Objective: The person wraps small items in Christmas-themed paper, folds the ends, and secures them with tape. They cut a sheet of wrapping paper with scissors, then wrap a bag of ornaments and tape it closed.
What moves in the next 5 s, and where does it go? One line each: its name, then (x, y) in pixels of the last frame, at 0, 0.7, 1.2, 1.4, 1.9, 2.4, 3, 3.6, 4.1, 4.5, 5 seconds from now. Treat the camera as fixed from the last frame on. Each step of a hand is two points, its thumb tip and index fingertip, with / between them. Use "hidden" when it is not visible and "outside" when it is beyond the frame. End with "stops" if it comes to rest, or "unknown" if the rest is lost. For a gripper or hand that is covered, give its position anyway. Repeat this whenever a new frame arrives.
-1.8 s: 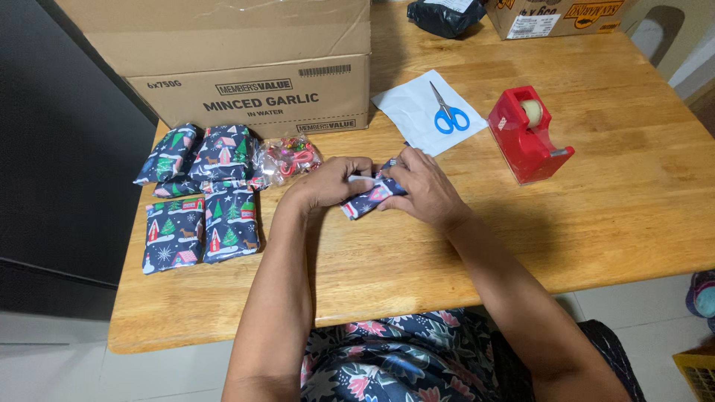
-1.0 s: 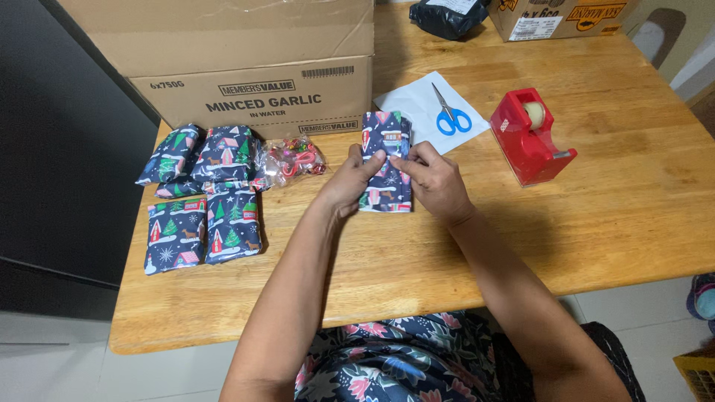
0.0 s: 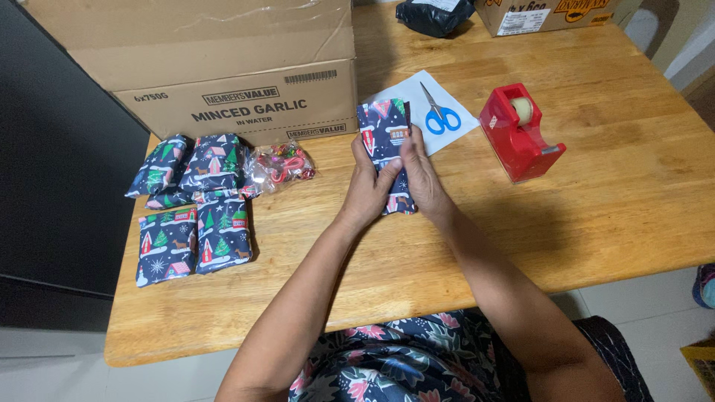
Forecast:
navy Christmas-paper packet with open ends: (388, 155) (388, 156) (389, 157) (389, 156) (388, 157) (384, 160) (375, 157) (378, 158) (390, 158) (415, 154) (393, 126)
left hand: (398, 158)/(370, 132) (395, 161)/(374, 129) (389, 150)/(368, 121) (398, 152)/(367, 120) (402, 156)/(369, 126) (377, 142)/(382, 128) (379, 143)/(371, 131) (376, 142)/(382, 137) (402, 150)/(395, 136) (427, 144)/(422, 135) (396, 113)/(386, 105)
right hand: (411, 136)/(388, 124) (413, 134)/(385, 127) (414, 142)/(410, 126) (413, 141)/(408, 125) (404, 138)/(384, 126) (402, 137)/(379, 136) (379, 156)/(385, 134) (393, 151)/(388, 137) (427, 130)/(406, 132) (465, 133)/(440, 134) (447, 150)/(438, 163)

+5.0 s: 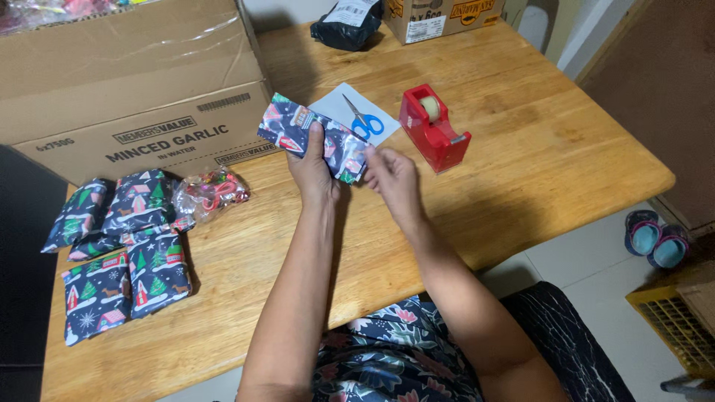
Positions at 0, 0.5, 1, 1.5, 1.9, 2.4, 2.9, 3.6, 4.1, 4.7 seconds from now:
navy Christmas-paper packet with open ends: (316, 137) (321, 140) (315, 139) (351, 151) (351, 157) (354, 158) (409, 167) (432, 168) stops
left hand: (316, 125)/(306, 119) (323, 127)/(310, 119) (321, 128)/(311, 120) (364, 144)/(355, 132) (354, 146)/(355, 137) (366, 149)/(360, 136) (418, 158)/(413, 147) (440, 156)/(441, 151) stops
right hand: (370, 152)/(365, 166) (350, 169)/(349, 163) (364, 149)/(367, 164) (375, 148)/(371, 134) (373, 152)/(365, 140) (375, 155)/(371, 144) (477, 120)/(473, 141) (459, 123)/(455, 134) (463, 132)/(453, 134) (457, 144)/(455, 157)

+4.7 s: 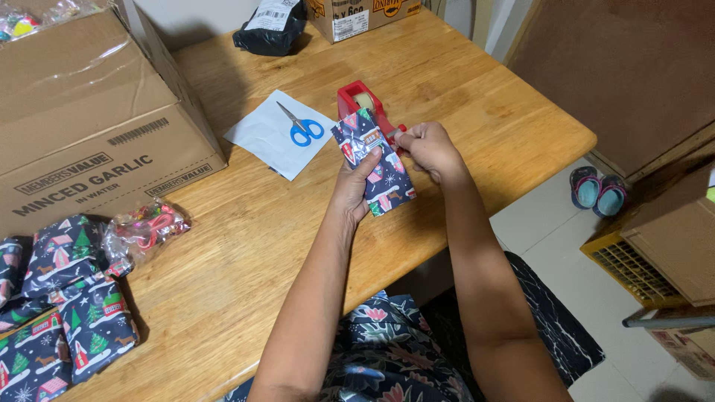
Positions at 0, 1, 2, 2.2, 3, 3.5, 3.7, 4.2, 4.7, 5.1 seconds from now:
navy Christmas-paper packet with open ends: (374, 162) (338, 158) (331, 159) (331, 159) (333, 158) (329, 164) (313, 158) (304, 181) (288, 192) (268, 191)
left hand: (378, 151)/(377, 142) (346, 147)/(332, 137) (344, 147)/(331, 138) (343, 146)/(330, 137) (342, 147)/(332, 134) (334, 152)/(331, 140) (314, 145)/(303, 132) (302, 155)/(298, 147) (277, 171)/(266, 168) (250, 173)/(246, 170)
right hand: (397, 134)/(398, 147) (365, 149)/(362, 150) (352, 149)/(356, 148) (351, 150)/(354, 148) (365, 144)/(357, 148) (359, 153)/(345, 145) (345, 155)/(333, 159) (317, 157)/(316, 160) (294, 158)/(296, 168) (285, 197)/(268, 167)

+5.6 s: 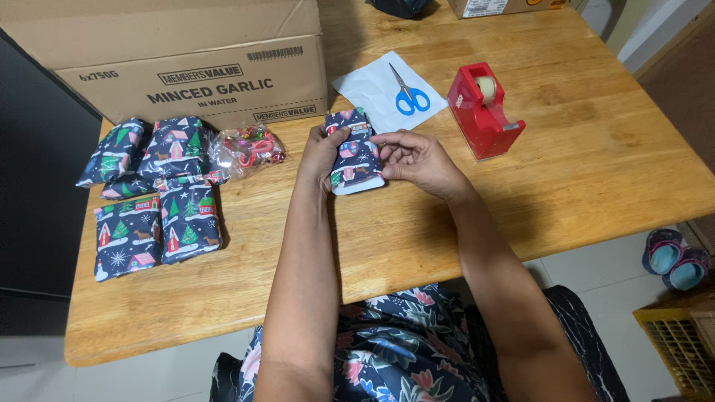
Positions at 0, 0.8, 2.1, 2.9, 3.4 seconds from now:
left hand: (345, 127)/(340, 125) (346, 125)/(342, 113) (342, 182)/(347, 158) (345, 181)/(350, 171) (346, 180)/(349, 171)
right hand: (383, 174)/(374, 141) (381, 165)/(370, 146) (367, 173)/(362, 159) (377, 176)/(373, 171) (379, 178)/(372, 173)

